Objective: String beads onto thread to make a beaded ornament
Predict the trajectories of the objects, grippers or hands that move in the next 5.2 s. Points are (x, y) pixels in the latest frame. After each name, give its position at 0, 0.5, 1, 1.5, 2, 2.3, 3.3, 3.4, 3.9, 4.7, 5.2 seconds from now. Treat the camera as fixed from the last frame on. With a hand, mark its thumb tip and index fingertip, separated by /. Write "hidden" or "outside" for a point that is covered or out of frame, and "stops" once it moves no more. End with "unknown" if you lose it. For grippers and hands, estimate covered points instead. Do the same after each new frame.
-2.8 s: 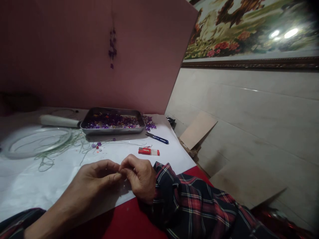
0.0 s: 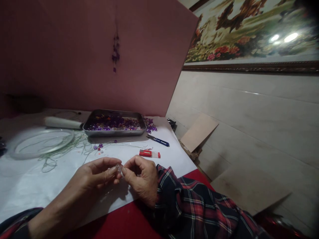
left hand: (122, 171)/(120, 164) (122, 169)/(121, 166) (125, 171)/(124, 170) (127, 170)/(122, 173) (128, 172)/(121, 171) (127, 171)/(121, 168) (134, 176)/(127, 179) (135, 177)/(128, 181) (129, 170)/(126, 172) (129, 168)/(124, 173) (124, 167)/(121, 166)
right hand: (120, 169)/(123, 174) (121, 170)/(123, 171) (117, 168)/(126, 170) (116, 170)/(125, 171) (117, 174)/(121, 177) (122, 170)/(123, 172) (128, 163)/(132, 166) (129, 163)/(133, 167) (126, 160)/(130, 164) (127, 167)/(124, 169) (127, 164)/(127, 168)

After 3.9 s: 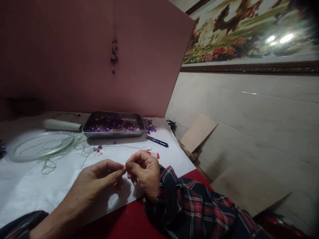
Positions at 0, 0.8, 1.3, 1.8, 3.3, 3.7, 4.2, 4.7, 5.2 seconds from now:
left hand: (128, 171)/(124, 173) (127, 169)/(122, 174) (122, 168)/(120, 167) (123, 170)/(119, 163) (120, 168)/(120, 166) stops
right hand: (125, 161)/(129, 165) (126, 168)/(123, 170) (126, 165)/(126, 169) (125, 167)/(125, 173) (128, 160)/(129, 163) (126, 167)/(127, 172) (125, 170)/(125, 175) stops

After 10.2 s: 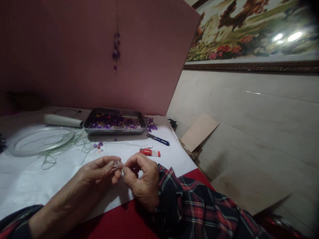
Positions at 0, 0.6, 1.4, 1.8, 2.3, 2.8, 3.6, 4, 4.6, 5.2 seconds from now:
right hand: (125, 167)/(126, 174) (125, 168)/(125, 174) (125, 168)/(126, 174) (126, 166)/(126, 172) (126, 166)/(126, 173) (124, 167)/(124, 174) (122, 169)/(124, 172) (126, 166)/(125, 166) (127, 163)/(127, 159) (125, 161)/(126, 166)

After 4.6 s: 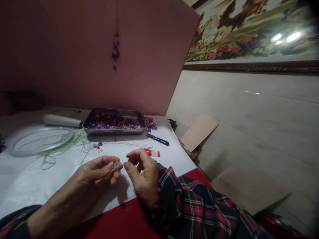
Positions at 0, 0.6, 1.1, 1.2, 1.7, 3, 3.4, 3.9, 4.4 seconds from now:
right hand: (126, 163)/(127, 159) (124, 161)/(125, 166) (122, 162)/(128, 162) (122, 162)/(127, 162) (124, 166)/(127, 173) (125, 168)/(127, 175) (123, 166)/(124, 173) (120, 170)/(123, 172) (118, 167)/(124, 169)

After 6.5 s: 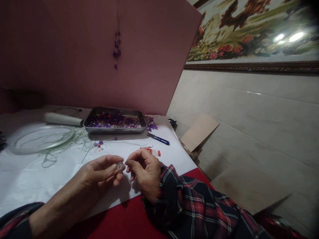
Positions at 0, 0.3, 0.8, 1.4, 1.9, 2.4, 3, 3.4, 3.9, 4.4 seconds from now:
left hand: (122, 166)/(122, 161) (123, 166)/(122, 162) (126, 168)/(121, 167) (129, 170)/(126, 176) (127, 167)/(124, 170) (130, 173)/(127, 179) (128, 170)/(127, 167) (127, 170)/(127, 165) (126, 168)/(126, 165) (122, 166)/(122, 161)
right hand: (126, 160)/(129, 164) (129, 160)/(127, 159) (121, 166)/(123, 168) (127, 159)/(130, 166) (135, 149)/(132, 156) (127, 165)/(131, 169) (125, 162)/(128, 162) (124, 163)/(126, 162) (127, 162)/(126, 164) (127, 164)/(126, 169)

